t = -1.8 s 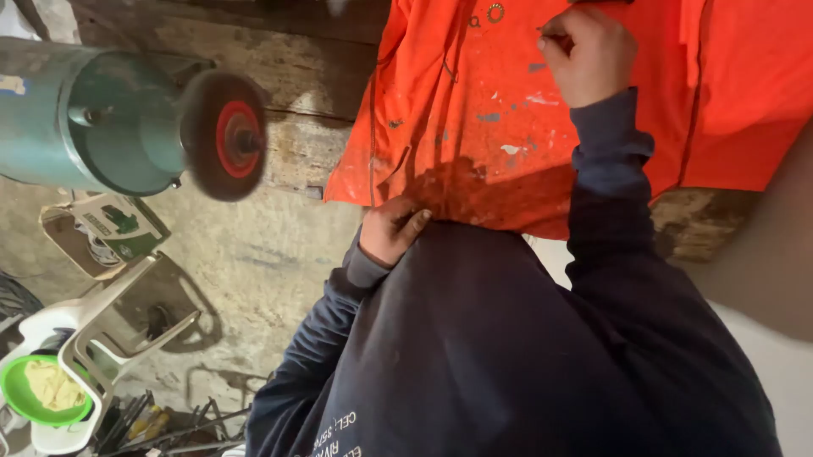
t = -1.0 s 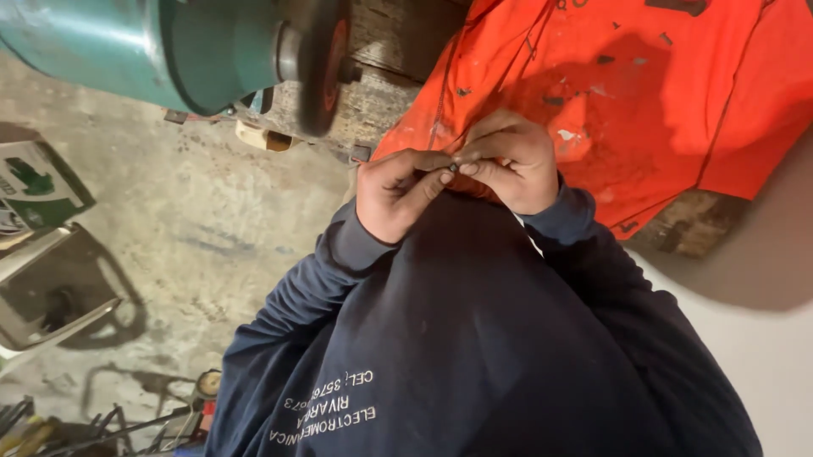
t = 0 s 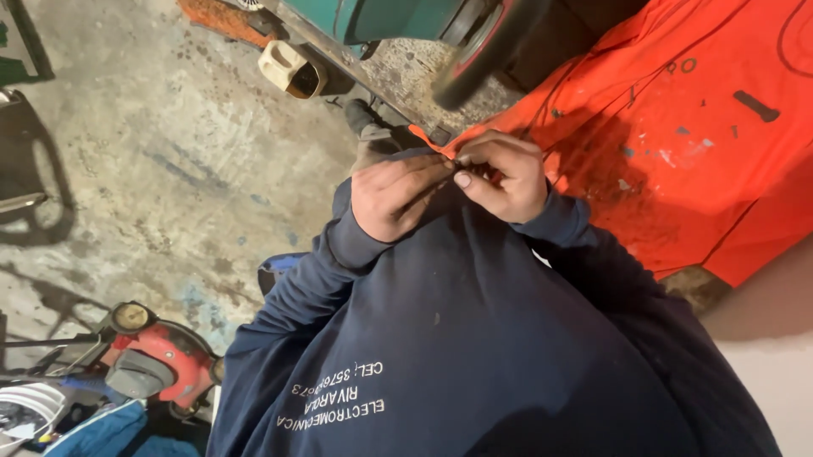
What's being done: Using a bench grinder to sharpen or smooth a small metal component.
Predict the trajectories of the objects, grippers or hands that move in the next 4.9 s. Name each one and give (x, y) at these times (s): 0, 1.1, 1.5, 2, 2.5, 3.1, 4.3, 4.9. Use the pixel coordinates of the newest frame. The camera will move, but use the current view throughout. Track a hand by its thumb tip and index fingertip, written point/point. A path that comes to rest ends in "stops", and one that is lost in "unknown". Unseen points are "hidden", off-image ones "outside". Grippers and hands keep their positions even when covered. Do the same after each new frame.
small metal nut: (457, 164) (449, 128) (445, 126) (443, 137) (443, 135) (444, 126) (446, 125) (450, 132)
left hand: (441, 185)/(446, 166) (436, 130)/(440, 124) (432, 126)/(435, 124) (433, 136)/(438, 132) (434, 134)/(433, 132) (433, 125)/(433, 124) (436, 122)/(429, 120) (437, 132)/(442, 135)
right hand: (460, 172)/(465, 161) (463, 125)/(459, 124) (460, 123)/(454, 125) (454, 138)/(449, 137) (452, 138)/(449, 132) (459, 122)/(452, 123) (463, 121)/(449, 126) (462, 134)/(458, 130)

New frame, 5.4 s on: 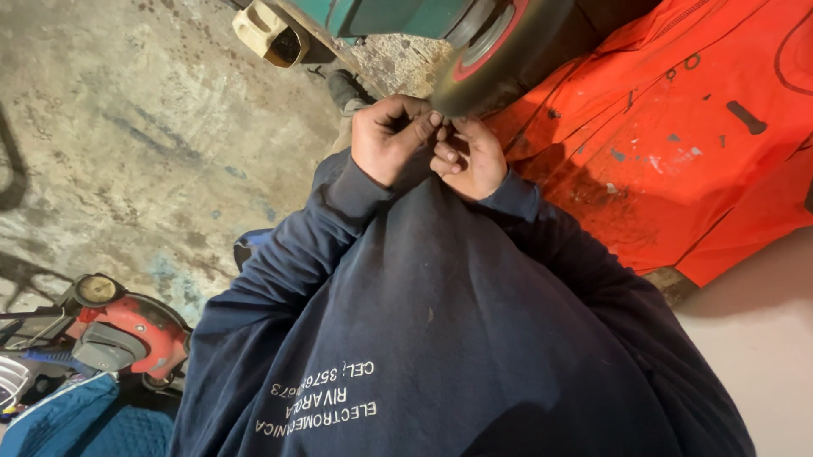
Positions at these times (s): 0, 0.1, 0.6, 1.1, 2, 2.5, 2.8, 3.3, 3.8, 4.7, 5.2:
small metal nut: (445, 119) (443, 117) (450, 119) (445, 132) (442, 131) (431, 149) (442, 129) (443, 124) (448, 125) (445, 129) (439, 125)
left hand: (433, 116)/(433, 122) (432, 115)/(430, 120) (435, 120)/(439, 125) (434, 137)/(442, 136) (431, 138)/(436, 136) (423, 156)/(422, 150) (434, 136)/(436, 129) (435, 126)/(434, 125) stops
right hand: (462, 115)/(450, 126) (460, 115)/(452, 126) (471, 115)/(458, 126) (448, 137)/(461, 128) (443, 134)/(454, 131) (437, 151)/(441, 143) (450, 130)/(456, 121) (453, 124)/(456, 125) (461, 121)/(454, 128) (459, 126)/(455, 132) (447, 122)/(446, 121)

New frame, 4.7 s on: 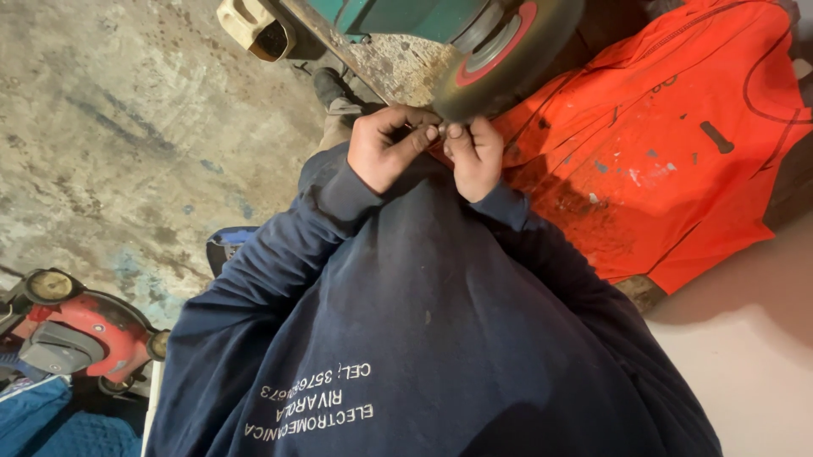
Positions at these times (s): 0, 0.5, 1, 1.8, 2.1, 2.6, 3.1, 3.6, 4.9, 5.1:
small metal nut: (442, 128) (438, 124) (435, 121) (473, 151) (513, 184) hidden hidden hidden hidden hidden
small metal nut: hidden hidden hidden hidden hidden hidden hidden (668, 80) (475, 150) (460, 143)
left hand: (431, 131)/(434, 125) (432, 129)/(433, 120) (432, 129)/(434, 118) (446, 149)/(439, 150) (451, 154)/(428, 168) (432, 156)/(416, 167) (428, 167)/(426, 166) (475, 191)/(478, 183) (464, 154)/(461, 149) (448, 147)/(448, 145)
right hand: (454, 127)/(450, 133) (446, 122)/(444, 121) (443, 120)/(447, 115) (471, 146)/(475, 143) (517, 164)/(511, 162) unknown

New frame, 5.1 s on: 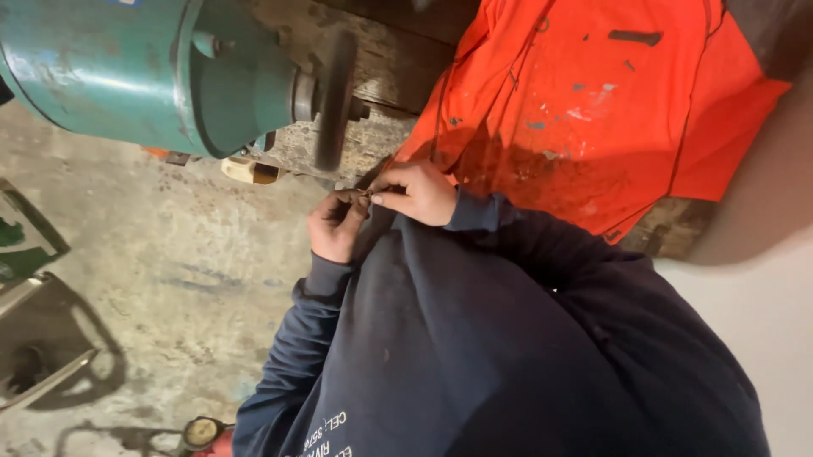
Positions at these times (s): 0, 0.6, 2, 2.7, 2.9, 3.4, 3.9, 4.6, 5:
small metal nut: (367, 194) (350, 187) (352, 181) (349, 192) (346, 189) (348, 184) (349, 180) (348, 182) (348, 198)
left hand: (363, 202)/(363, 199) (347, 198)/(347, 188) (343, 183)/(345, 182) (345, 198)/(347, 195) (339, 194)/(344, 190) (342, 195)/(343, 188) (342, 187)/(341, 177) (344, 191)/(341, 184) (344, 208)/(344, 195)
right hand: (377, 200)/(375, 190) (361, 185)/(358, 187) (364, 166)/(358, 169) (359, 195)/(358, 191) (353, 193)/(354, 186) (358, 179)/(356, 181) (364, 166)/(361, 172) (360, 176)/(359, 179) (356, 195)/(357, 188)

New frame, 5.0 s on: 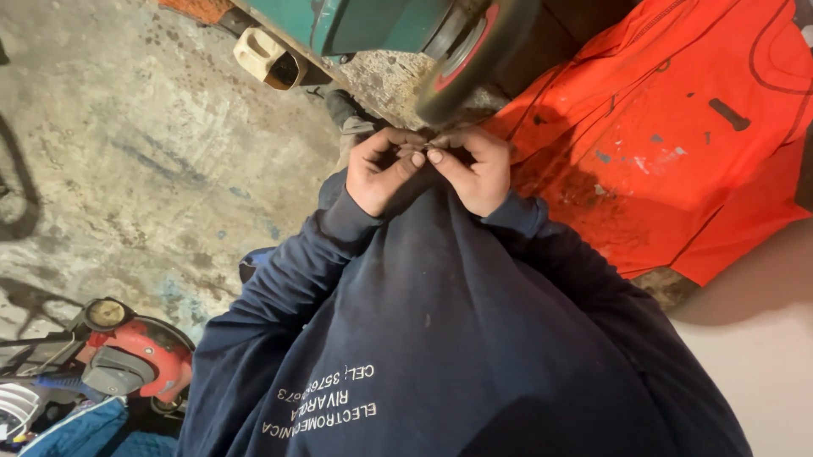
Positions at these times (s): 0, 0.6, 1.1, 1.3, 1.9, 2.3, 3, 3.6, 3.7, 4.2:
small metal nut: (426, 149) (430, 159) (430, 142) (427, 138) (434, 133) (434, 131) (434, 128) (429, 131) (428, 132) (420, 143)
left hand: (419, 158)/(422, 144) (424, 160)/(424, 151) (424, 146)/(423, 133) (422, 147)/(424, 134) (428, 132)/(427, 129) (427, 133)/(424, 128) (427, 126)/(426, 123) (423, 143)/(427, 132) (422, 144)/(427, 132) (416, 150)/(413, 139)
right hand: (435, 150)/(439, 143) (442, 158)/(438, 158) (442, 142)/(434, 141) (441, 139)/(434, 139) (448, 128)/(443, 127) (447, 128)/(446, 128) (448, 123)/(444, 121) (439, 136)/(437, 135) (435, 139)/(436, 136) (430, 145)/(431, 133)

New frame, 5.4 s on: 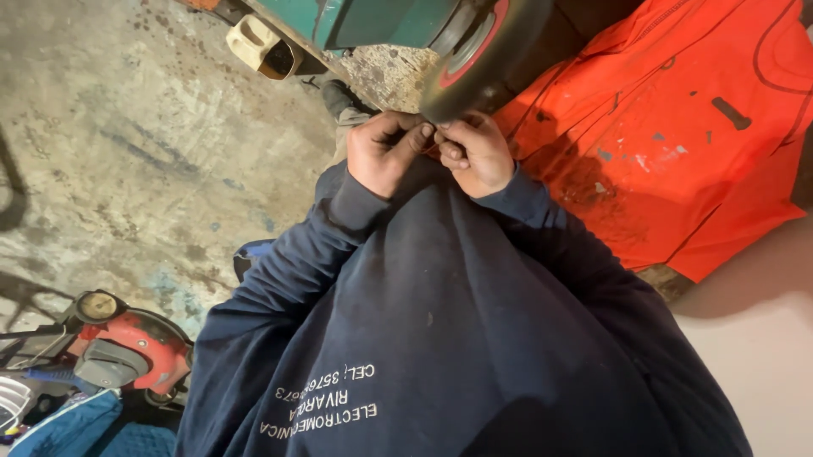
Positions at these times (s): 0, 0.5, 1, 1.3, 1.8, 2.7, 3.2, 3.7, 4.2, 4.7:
small metal nut: (434, 128) (427, 124) (432, 125) (431, 126) (425, 127) (423, 123) (416, 131) (425, 121) stops
left hand: (426, 131)/(424, 128) (424, 118)/(421, 119) (427, 121)/(423, 123) (423, 131)/(425, 125) (416, 135)/(418, 119) (413, 125)/(411, 119) (409, 135)/(409, 122) (417, 122)/(413, 114) (418, 126)/(412, 118) (418, 131)/(412, 120)
right hand: (448, 122)/(443, 124) (446, 115)/(443, 115) (451, 119)/(447, 119) (444, 126)/(439, 126) (431, 130)/(429, 128) (433, 122)/(427, 123) (425, 127)/(421, 133) (435, 118)/(429, 123) (436, 118)/(433, 117) (435, 124)/(435, 122)

